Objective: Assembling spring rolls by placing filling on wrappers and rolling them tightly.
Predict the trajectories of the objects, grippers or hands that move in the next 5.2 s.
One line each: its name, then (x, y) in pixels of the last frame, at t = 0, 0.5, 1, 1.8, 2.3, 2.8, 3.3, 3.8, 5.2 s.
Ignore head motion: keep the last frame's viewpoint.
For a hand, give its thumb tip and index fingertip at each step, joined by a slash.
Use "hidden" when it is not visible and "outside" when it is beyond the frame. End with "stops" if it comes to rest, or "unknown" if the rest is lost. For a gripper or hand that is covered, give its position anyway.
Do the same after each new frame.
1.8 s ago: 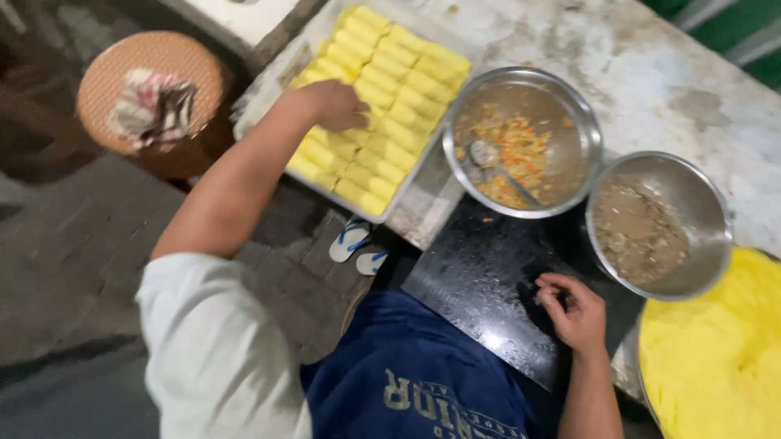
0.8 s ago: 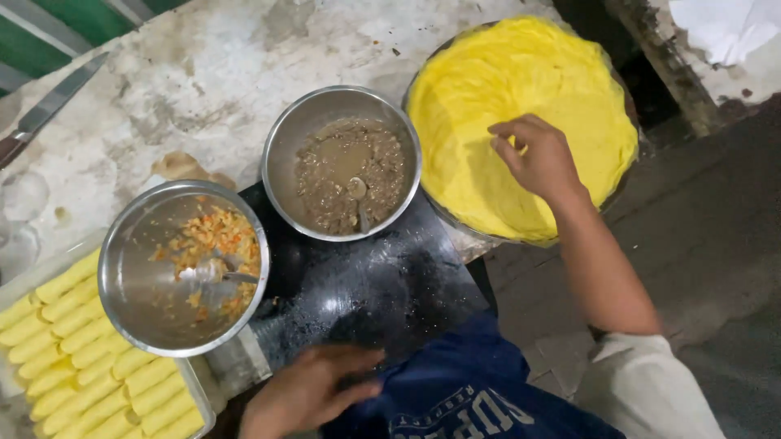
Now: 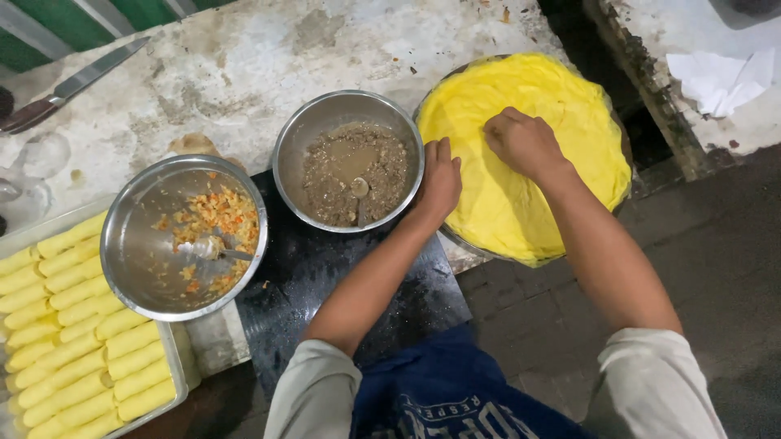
yellow spring roll wrapper: hidden hidden (481, 145) (503, 189) (480, 261) (343, 324) (338, 306) stops
left hand: (457, 162)/(449, 144) (451, 149)/(444, 149) (464, 155)/(460, 154) (495, 208)/(495, 194) (435, 256)/(436, 242) (297, 315)/(293, 300) (288, 291)/(289, 281) (314, 282)/(301, 255) (182, 335)/(169, 331)
right hand: (492, 139)/(490, 134) (486, 142)/(489, 135) (480, 150)/(470, 128) (518, 181)/(504, 168) (511, 242)/(514, 232) (356, 298)/(355, 280) (357, 268)/(353, 255) (354, 270)/(346, 260) (254, 231)/(271, 232)

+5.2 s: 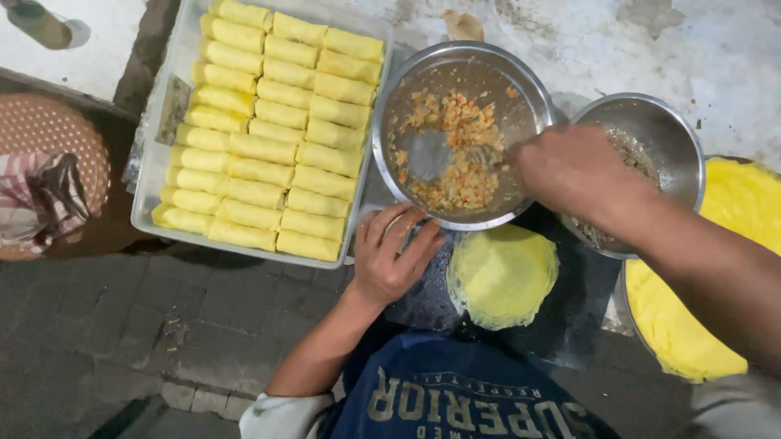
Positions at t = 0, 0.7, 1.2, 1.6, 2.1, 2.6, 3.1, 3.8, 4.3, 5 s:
long metal spoon: (495, 160) (458, 193) (485, 205) (539, 302) (534, 315) (549, 304) (480, 171) (495, 179) stops
left hand: (443, 233)/(440, 223) (442, 225)/(436, 219) (442, 245)/(428, 230) (499, 306)/(507, 298) (513, 317)/(531, 301) (513, 312)/(525, 298) (488, 299)/(512, 302) (495, 318)/(500, 293) (500, 312)/(507, 297) (493, 309)/(495, 296)
right hand: (546, 182)/(553, 192) (483, 197)/(475, 204) (532, 217)/(506, 217) (566, 325)/(552, 309) (553, 336)/(546, 321) (567, 331)/(563, 317) (527, 186)/(504, 170) (503, 320)/(512, 298) (508, 320)/(516, 302) (524, 318)/(528, 306)

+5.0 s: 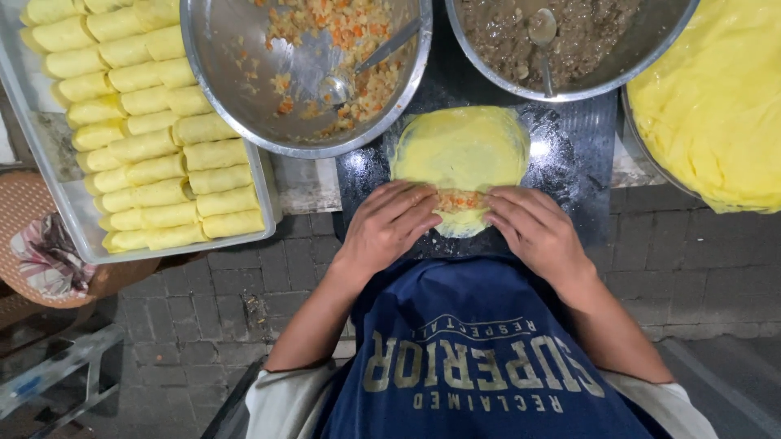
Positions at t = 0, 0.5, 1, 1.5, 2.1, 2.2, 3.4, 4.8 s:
small metal spoon: (544, 52) (544, 52) (537, 31) (528, 32) (507, 50) (501, 51) (515, 49) (557, 58)
left hand: (441, 217)/(438, 201) (432, 214)/(441, 195) (428, 205)/(436, 185) (448, 208)/(444, 197) (444, 208)/(438, 179) (447, 207)/(440, 178) (448, 210)/(442, 184) (529, 37)/(529, 5)
right hand: (482, 213)/(482, 199) (503, 201)/(499, 192) (524, 73)/(544, 47) (553, 49)/(542, 44) (521, 58)/(523, 65) (521, 61)/(531, 79) (521, 77)/(517, 63) (582, 69)/(572, 54)

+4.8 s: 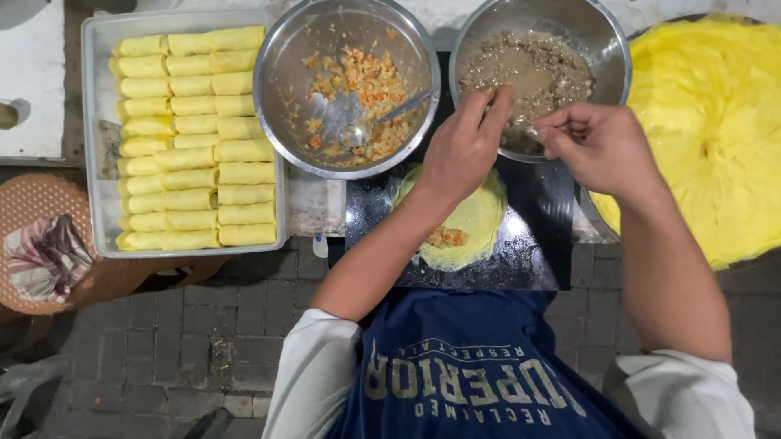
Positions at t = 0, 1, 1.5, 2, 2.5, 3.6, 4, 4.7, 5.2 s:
small metal spoon: (527, 130) (468, 227) (473, 232) (483, 232) (484, 234) (473, 235) (561, 181) (532, 132) (543, 136)
left hand: (507, 112)/(508, 91) (443, 233)/(446, 226) (444, 239)/(454, 230) (440, 248)/(445, 238) (448, 234)/(454, 230) (429, 232)/(434, 225) (427, 230)/(427, 220) (466, 237)/(464, 238) (422, 234)/(414, 233)
right hand: (545, 138)/(537, 127) (478, 235)/(476, 231) (485, 245)/(484, 242) (511, 261)/(508, 253) (508, 256)/(503, 254) (492, 254)/(487, 249) (585, 205)/(578, 205) (542, 136)/(546, 135) (551, 154)/(571, 135)

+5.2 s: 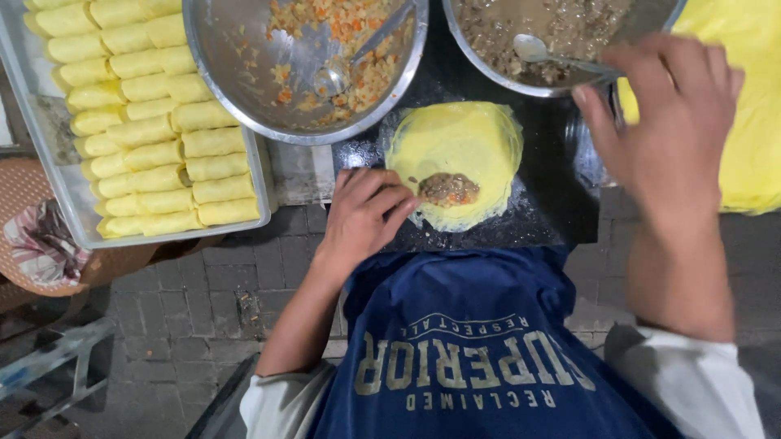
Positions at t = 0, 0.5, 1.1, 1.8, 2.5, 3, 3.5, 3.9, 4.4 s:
yellow spring roll wrapper: (454, 165) (455, 164) (451, 161) (454, 160) (450, 159) (450, 154) (458, 150) stops
left hand: (419, 199)/(410, 199) (443, 217)/(432, 217) (409, 203)/(417, 198) (438, 239)/(427, 228) (457, 234)/(445, 212) (433, 203)/(443, 187) (438, 165)/(440, 160) stops
right hand: (579, 85)/(608, 56) (474, 219)/(477, 206) (443, 227)/(446, 221) (456, 232)/(460, 220) (472, 210)/(469, 203) (458, 200)/(465, 195) (483, 171)/(492, 149) (448, 187)/(448, 173) (448, 187)/(448, 158)

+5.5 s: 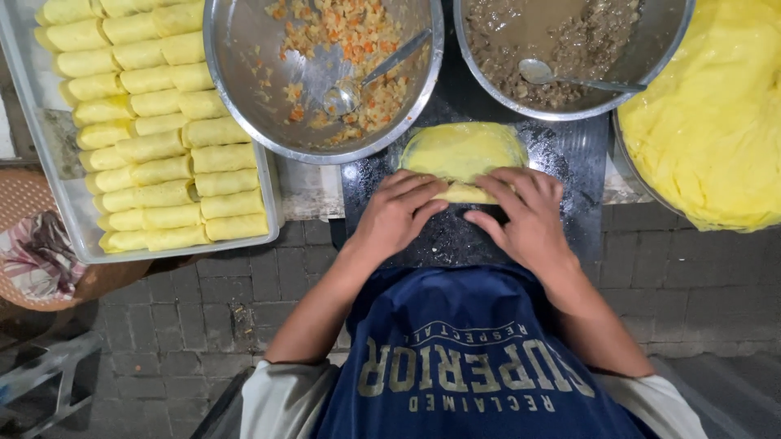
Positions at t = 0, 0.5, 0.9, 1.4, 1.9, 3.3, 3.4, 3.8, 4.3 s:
yellow spring roll wrapper: (464, 163) (460, 166) (459, 162) (459, 159) (461, 156) (462, 142) (462, 143) (457, 204) (461, 220)
left hand: (449, 204)/(449, 187) (404, 207)/(404, 201) (450, 211)/(458, 203) (445, 205)/(465, 192) (454, 153)/(437, 102) (450, 164)/(452, 137) (450, 162)/(452, 141) (445, 224)/(446, 210) (455, 205)/(456, 205)
right hand: (466, 212)/(476, 180) (514, 202)/(518, 194) (468, 208)/(467, 201) (465, 207)/(463, 189) (487, 159)/(507, 126) (476, 157)/(475, 138) (477, 160)/(473, 141) (474, 222)/(471, 211) (471, 239)/(470, 232)

